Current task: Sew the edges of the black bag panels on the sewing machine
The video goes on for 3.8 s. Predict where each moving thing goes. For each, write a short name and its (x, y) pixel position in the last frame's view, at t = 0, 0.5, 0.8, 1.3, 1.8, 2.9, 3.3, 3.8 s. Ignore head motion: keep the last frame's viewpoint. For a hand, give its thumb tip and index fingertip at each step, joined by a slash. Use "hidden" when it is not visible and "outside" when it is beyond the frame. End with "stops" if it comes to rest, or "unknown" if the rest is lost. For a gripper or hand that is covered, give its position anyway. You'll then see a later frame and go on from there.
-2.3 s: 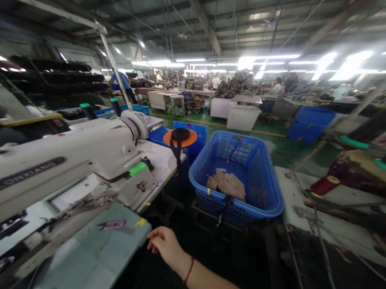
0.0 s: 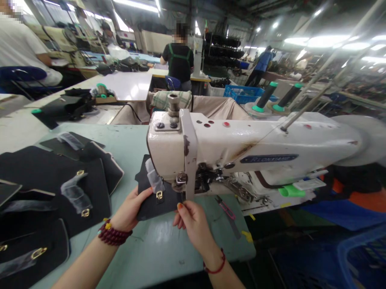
black bag panel with wrapped handle: (158, 189) (157, 182) (158, 181) (158, 180) (158, 182) stops
left hand: (157, 188)/(158, 182) (159, 179)/(159, 176) (160, 179)/(160, 174) (159, 177)/(160, 173) (166, 191)/(169, 209) (171, 190)/(165, 206) (171, 196)/(164, 211) (172, 195)/(165, 210)
right hand: (179, 204)/(177, 217) (180, 195)/(175, 207) stops

